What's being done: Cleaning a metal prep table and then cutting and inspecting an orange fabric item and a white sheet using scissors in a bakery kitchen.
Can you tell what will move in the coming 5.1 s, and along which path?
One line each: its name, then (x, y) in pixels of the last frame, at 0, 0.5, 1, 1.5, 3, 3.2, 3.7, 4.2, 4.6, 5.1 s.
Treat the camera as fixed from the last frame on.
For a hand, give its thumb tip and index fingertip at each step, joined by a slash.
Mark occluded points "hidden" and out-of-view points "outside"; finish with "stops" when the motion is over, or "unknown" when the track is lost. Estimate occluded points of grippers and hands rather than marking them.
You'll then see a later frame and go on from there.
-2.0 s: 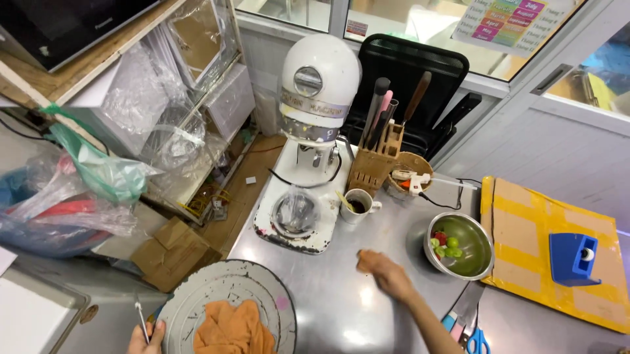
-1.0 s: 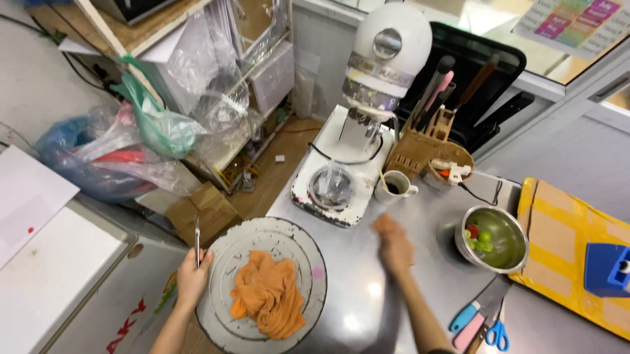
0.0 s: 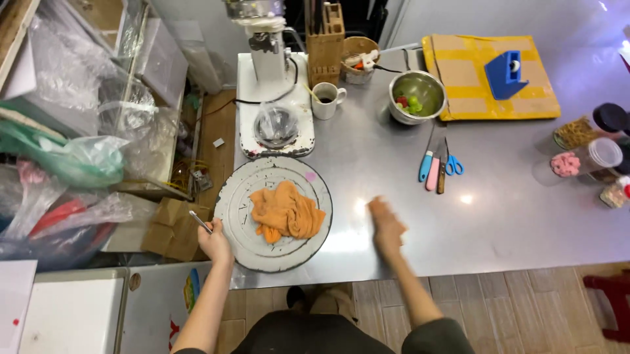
orange cloth: (382, 211) (322, 269) (558, 248) outside (606, 222) (606, 222) (610, 229) (615, 233) outside (591, 192)
silver metal scissors: (202, 222) (209, 203) hidden hidden (611, 233) (600, 227) (596, 289) outside outside outside
round chipped cake turntable: (273, 213) (267, 196) hidden hidden hidden hidden hidden (282, 196) stops
left hand: (216, 217)/(213, 226) (227, 204)/(223, 208) unknown
right hand: (382, 221)/(374, 204) (326, 282)/(313, 273) (566, 260)/(571, 245) outside (594, 251)/(614, 239) (577, 241)/(605, 232) (588, 307)/(604, 290) outside outside outside

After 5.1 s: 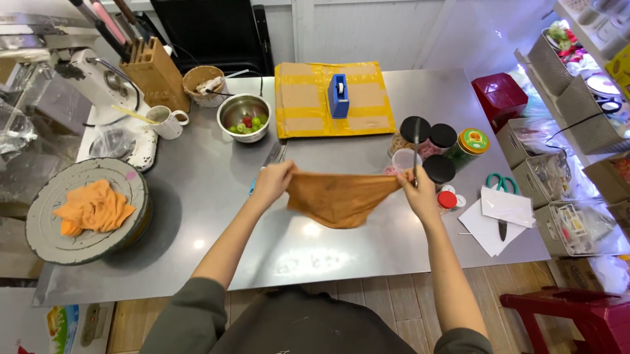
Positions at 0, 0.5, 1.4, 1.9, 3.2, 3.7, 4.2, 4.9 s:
orange cloth: (341, 198) (339, 207) (333, 231) (348, 232) (279, 216) (205, 221) (111, 204) (118, 193)
silver metal scissors: (415, 155) (417, 241) (336, 236) (324, 264) (300, 250) (213, 243) (138, 229) (123, 225)
left hand: (291, 172)/(292, 169) (284, 228)/(288, 221) (304, 228)/(297, 226) (336, 241)/(326, 242) (270, 215)/(270, 210) (171, 226)/(190, 208) (109, 210)/(115, 197) (78, 203)/(123, 170)
right hand: (399, 177)/(412, 181) (401, 252)/(407, 256) (338, 248)/(340, 253) (324, 252)/(325, 260) (311, 266)/(314, 266) (217, 280)/(205, 260) (136, 252)/(150, 258) (158, 210)/(124, 254)

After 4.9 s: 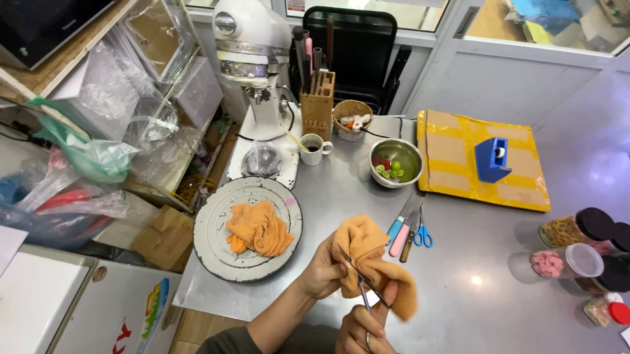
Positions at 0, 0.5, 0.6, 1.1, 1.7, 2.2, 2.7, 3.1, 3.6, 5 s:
orange cloth: (366, 258) (346, 243) (316, 219) (328, 240) (339, 251) (340, 256) (370, 281) (361, 295) (363, 294) (361, 286)
silver metal scissors: (364, 292) (360, 296) (360, 311) (408, 256) (393, 248) (410, 256) (392, 262) (402, 265) (386, 275) (379, 270)
left hand: (344, 266)/(361, 227) (337, 264)/(341, 236) (291, 207)/(315, 196) (286, 220)/(314, 208) (350, 263)/(351, 233) (358, 256)/(379, 254) (378, 279)/(378, 266) (365, 304)/(364, 283) (370, 278)/(365, 286) (367, 293)/(366, 277)
right hand: (397, 282)/(383, 334) (393, 282)/(398, 351) (408, 291)/outside (462, 314)/(383, 309) (442, 299)/(362, 286) (392, 283)/(389, 249) (409, 278)/(382, 245) (462, 279)/(378, 260) (400, 326)/(368, 264) (346, 299)/(368, 251)

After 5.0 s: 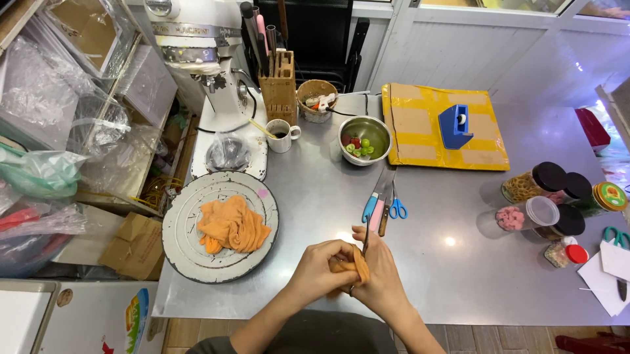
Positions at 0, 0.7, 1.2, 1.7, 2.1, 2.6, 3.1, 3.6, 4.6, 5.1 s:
orange cloth: (349, 268) (346, 261) (332, 264) (348, 287) (331, 305) (347, 300) (344, 279) (350, 237) (310, 245) (303, 240)
silver metal scissors: (365, 251) (344, 246) (349, 244) (363, 259) (421, 248) (380, 252) (359, 255) (357, 252) (383, 281) (409, 224)
left hand: (355, 275)/(353, 259) (343, 259)/(335, 240) (337, 262)/(341, 234) (356, 266)/(368, 274) (342, 289)/(349, 296) (355, 270)/(363, 281) (352, 261)/(354, 253) (348, 249)/(353, 223) (301, 229)/(289, 209) (280, 225)/(296, 214)
right hand: (336, 283)/(353, 234) (353, 285)/(357, 248) (385, 264)/(389, 275) (368, 257)/(360, 261) (429, 242)/(418, 248) (385, 249)/(377, 253) (361, 258)/(358, 260) (359, 252)/(359, 254) (386, 281)/(376, 288) (400, 226)/(412, 215)

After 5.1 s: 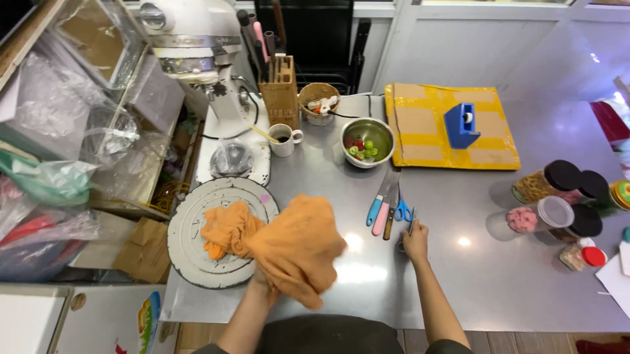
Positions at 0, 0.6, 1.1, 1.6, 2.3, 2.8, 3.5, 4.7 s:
orange cloth: (299, 248) (316, 272) (347, 283) (353, 249) (371, 230) (352, 258) (358, 270) (316, 257)
left hand: (276, 233)/(291, 221) (309, 239)/(335, 247) (280, 293)/(287, 283) (303, 211)/(316, 213) (287, 199)/(308, 193) (301, 225)/(317, 231) (331, 236)/(359, 230) (226, 209)/(218, 211)
right hand: (403, 229)/(415, 217) (353, 256)/(340, 259) (413, 253)/(395, 251) (420, 242)/(405, 237) (457, 234)/(431, 216) (410, 251)/(397, 247) (385, 264)/(366, 253) (322, 253)/(321, 233)

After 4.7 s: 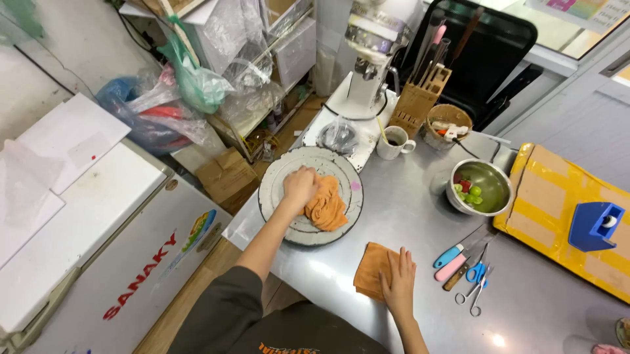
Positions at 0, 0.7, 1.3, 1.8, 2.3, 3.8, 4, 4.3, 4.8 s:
orange cloth: (376, 271) (396, 296) stops
orange cloth: (324, 204) (346, 202) (423, 280) (508, 294) (402, 300) (492, 257) (520, 266) (482, 272) (432, 256)
left hand: (320, 184)/(312, 182) (350, 190)/(343, 191) (440, 227)/(436, 213) (416, 235)/(420, 236) (370, 227)/(375, 235) (416, 197)/(413, 189) (438, 165)/(444, 153) (400, 200)/(444, 219) (411, 227)/(442, 233)
right hand: (381, 271)/(390, 252) (397, 240)/(405, 215) (460, 236)/(464, 242) outside/(614, 309) (447, 330)/(436, 311) (568, 304)/(578, 306) outside (558, 309)/(542, 268) (426, 249)/(452, 222)

